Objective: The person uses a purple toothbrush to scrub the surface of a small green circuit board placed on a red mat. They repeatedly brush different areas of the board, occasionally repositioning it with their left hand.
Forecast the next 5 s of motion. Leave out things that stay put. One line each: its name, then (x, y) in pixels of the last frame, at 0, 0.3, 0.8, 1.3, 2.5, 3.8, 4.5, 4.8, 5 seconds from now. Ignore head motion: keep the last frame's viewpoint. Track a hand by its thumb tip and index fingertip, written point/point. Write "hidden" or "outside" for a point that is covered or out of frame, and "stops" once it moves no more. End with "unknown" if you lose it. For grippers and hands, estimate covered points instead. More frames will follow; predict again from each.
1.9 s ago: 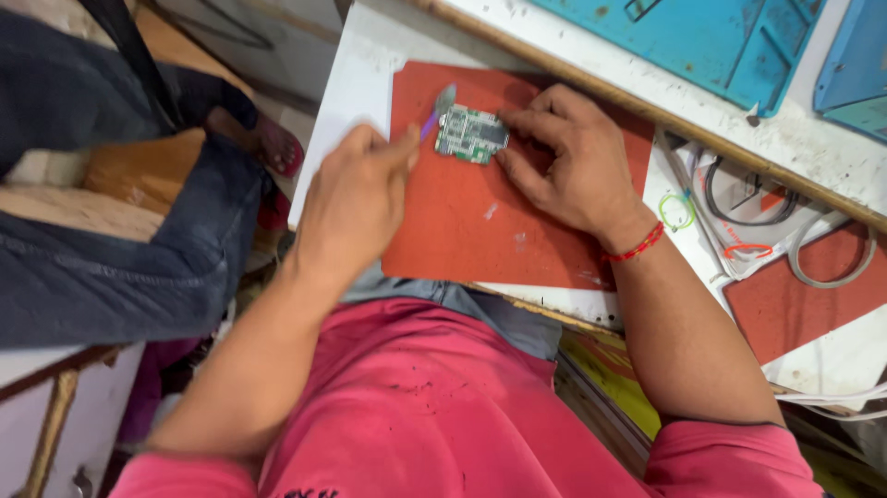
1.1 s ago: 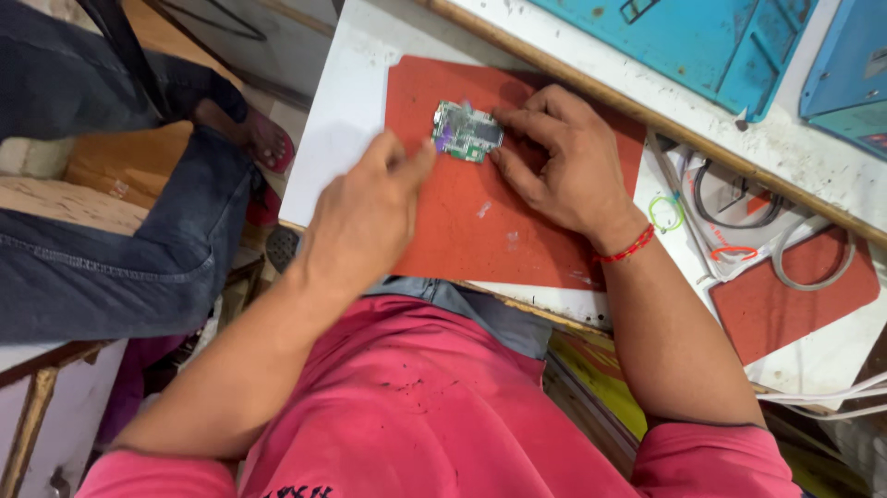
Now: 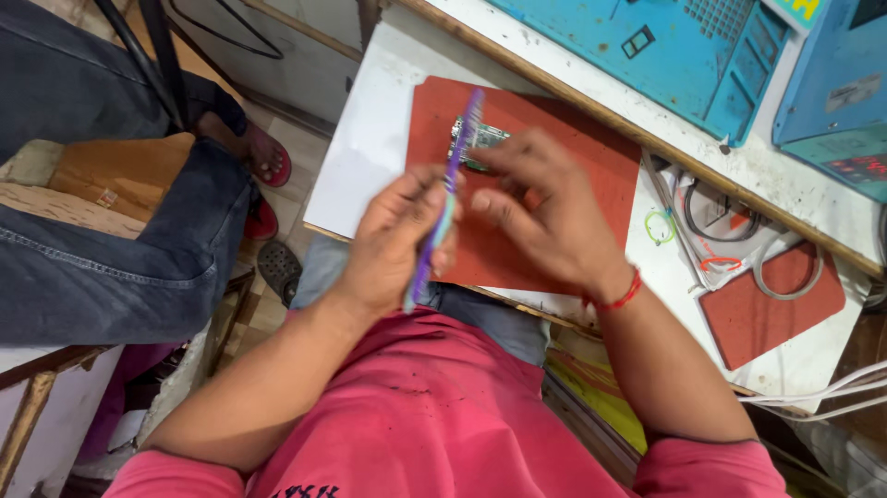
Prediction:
purple toothbrush: (445, 198) (515, 184) (551, 170) (491, 175) (493, 159) (507, 150) (480, 197) (494, 170) (473, 182)
small green circuit board: (480, 142) (480, 142) (476, 149) (466, 144) (462, 145) (462, 147) (463, 142) stops
left hand: (435, 190)/(457, 182) (479, 230)/(476, 221) (469, 180)/(452, 125) (462, 190)/(435, 132) (458, 186)/(435, 130) (454, 184)/(433, 139) (452, 185)/(428, 101) (452, 186)/(434, 114) (450, 180)/(434, 115)
right hand: (481, 195)/(475, 161) (506, 193)/(491, 182) (554, 207)/(562, 159) (519, 230)/(498, 172) (516, 215)/(500, 165) (521, 195)/(515, 153) (511, 244)/(490, 192) (516, 220)/(503, 168) (512, 235)/(483, 181)

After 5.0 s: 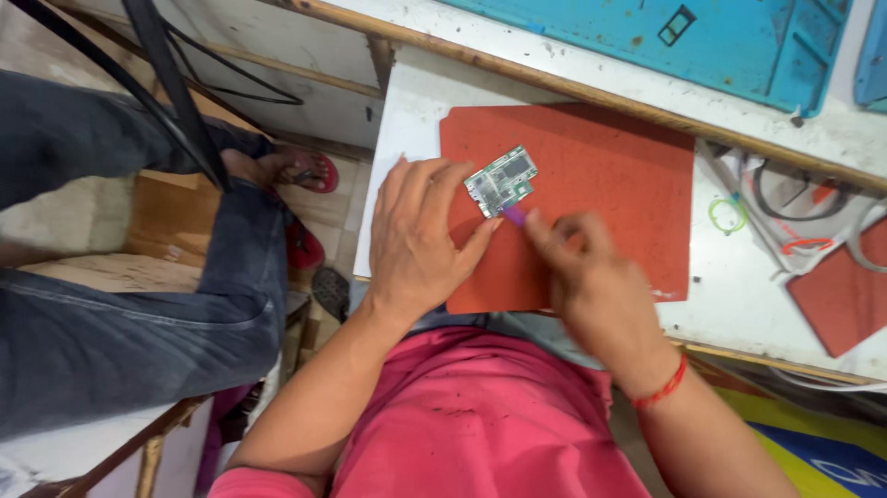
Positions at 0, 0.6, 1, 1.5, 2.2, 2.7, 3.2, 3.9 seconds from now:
purple toothbrush: (517, 217) (501, 216) (549, 187) (544, 177) (554, 184) (529, 210) (536, 202) (545, 177)
right hand: (565, 266)/(528, 217) (549, 266)/(518, 221) (570, 231)/(558, 185) (573, 230)/(554, 181) (579, 232)/(567, 186) (569, 257)/(539, 209) (566, 253)/(547, 202) (584, 247)/(554, 185)

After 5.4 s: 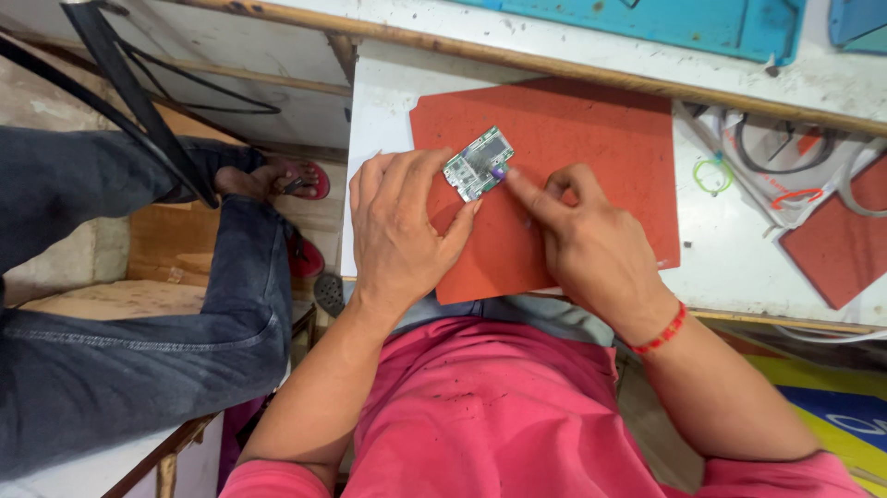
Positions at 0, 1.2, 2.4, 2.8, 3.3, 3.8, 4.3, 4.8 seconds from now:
purple toothbrush: (499, 173) (506, 166) (491, 181) (490, 205) (489, 196) (489, 195) (489, 186) (502, 172)
left hand: (471, 208)/(447, 152) (466, 218)/(453, 144) (471, 202)/(446, 153) (471, 217)/(446, 182) (471, 215)/(442, 147) (469, 212)/(452, 171) stops
right hand: (544, 218)/(513, 175) (566, 183)/(511, 157) (557, 223)/(502, 183) (541, 249)/(495, 203) (546, 246)/(500, 202) (540, 244)/(497, 195) (534, 236)/(500, 189) (540, 219)/(510, 167)

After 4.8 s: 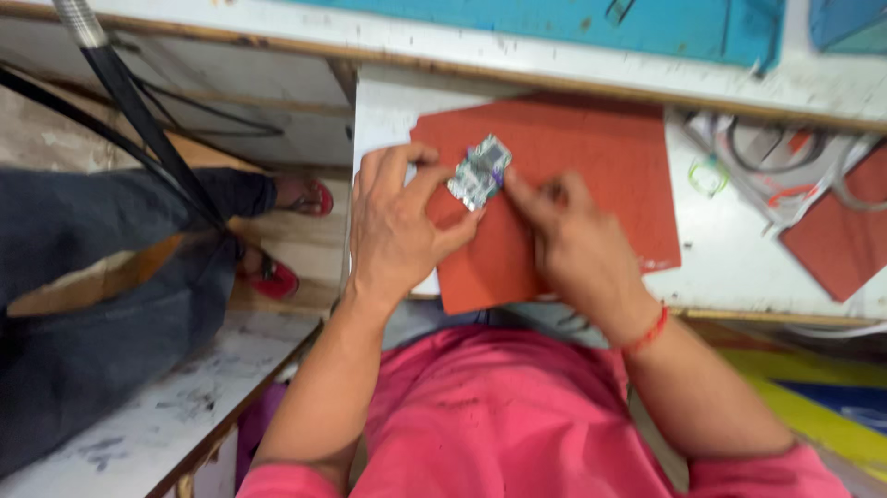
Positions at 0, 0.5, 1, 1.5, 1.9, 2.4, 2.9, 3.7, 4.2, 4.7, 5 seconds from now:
purple toothbrush: (498, 176) (495, 184) (511, 170) (507, 205) (505, 204) (710, 128) (545, 173) (486, 187) (475, 174) (486, 153) (489, 165)
small green circuit board: (478, 173) (480, 175) (476, 177) (481, 177) (484, 174) (479, 195) (468, 189) (454, 173) (443, 175) (436, 178) (435, 174)
left hand: (472, 216)/(451, 178) (472, 215)/(446, 181) (472, 217)/(444, 185) (476, 217)/(448, 185) (487, 219)/(450, 172) (486, 223)/(455, 182) (481, 216)/(443, 177) (458, 202)/(421, 162) (456, 207)/(425, 163) (452, 208)/(416, 160) (452, 207)/(418, 157)
right hand: (539, 218)/(505, 170) (548, 224)/(508, 184) (554, 209)/(522, 168) (552, 245)/(515, 204) (543, 242)/(519, 201) (705, 181)/(720, 128) (570, 218)/(543, 180) (535, 224)/(494, 185) (531, 217)/(486, 176) (533, 209)/(487, 164) (539, 215)/(498, 171)

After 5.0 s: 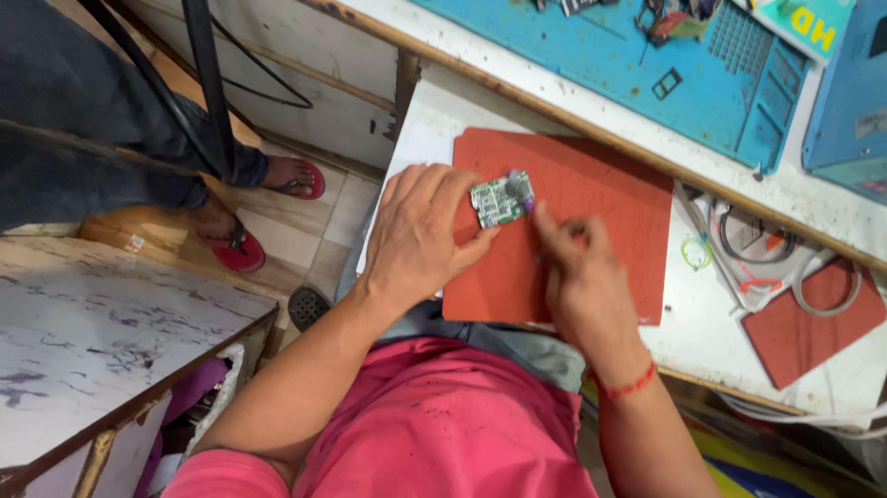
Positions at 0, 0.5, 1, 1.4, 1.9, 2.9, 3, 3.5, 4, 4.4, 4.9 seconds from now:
purple toothbrush: (528, 203) (508, 229) (497, 225) (500, 197) (603, 219) (579, 237) (585, 236) (592, 230) (515, 233) (524, 219) (522, 204)
small green circuit board: (500, 199) (499, 196) (501, 198) (502, 203) (504, 212) stops
left hand: (490, 231)/(477, 178) (488, 232)/(475, 183) (488, 231)/(476, 175) (488, 230)/(474, 178) (587, 458)/(558, 433) outside outside/(631, 482) (517, 261)/(485, 196) (495, 245)/(475, 199) (495, 245)/(474, 201) (493, 245)/(470, 207)
right hand: (559, 260)/(536, 211) (559, 278)/(523, 224) (555, 260)/(516, 214) (541, 248)/(508, 201) (599, 249)/(606, 218) (568, 255)/(584, 230) (570, 255)/(587, 230) (587, 259)/(597, 220) (559, 281)/(532, 230) (558, 270)/(535, 224) (558, 250)/(523, 211)

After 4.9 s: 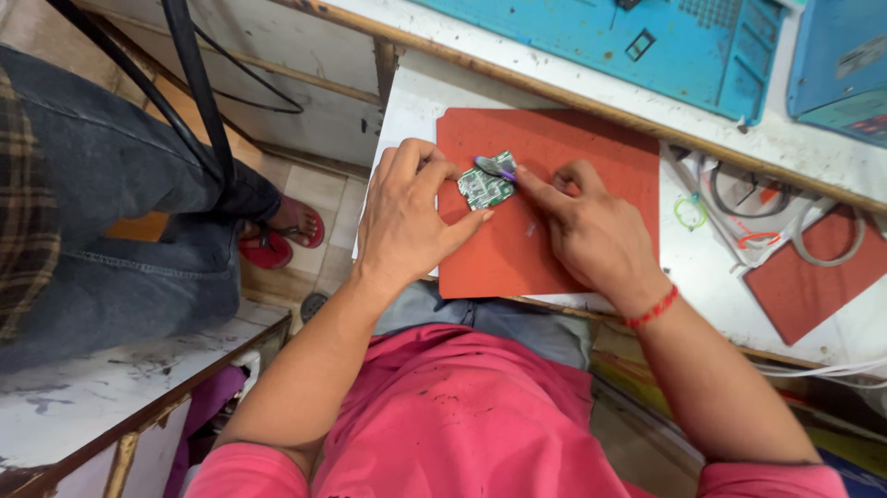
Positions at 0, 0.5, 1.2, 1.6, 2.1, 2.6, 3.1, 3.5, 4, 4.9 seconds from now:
purple toothbrush: (507, 176) (517, 164) (488, 190) (505, 168) (496, 177) (476, 193) (516, 154) (487, 185) (498, 184) (473, 178)
small green circuit board: (486, 181) (495, 180) (507, 167) (508, 168) (505, 161) (503, 160) (500, 166) (498, 164) (497, 170) (496, 152)
left hand: (482, 216)/(457, 179) (478, 212)/(457, 172) (485, 201)/(460, 151) (486, 201)/(464, 153) (484, 194)/(460, 142) (483, 196)/(462, 141) (482, 202)/(464, 154) (483, 203)/(453, 161) (482, 207)/(451, 163) (479, 193)/(459, 139)
right hand: (546, 218)/(509, 182) (564, 206)/(521, 170) (545, 212)/(509, 187) (549, 193)/(517, 168) (547, 197)/(512, 169) (539, 206)/(500, 181) (552, 193)/(518, 156) (553, 208)/(507, 173) (555, 210)/(514, 173) (535, 210)/(492, 181)

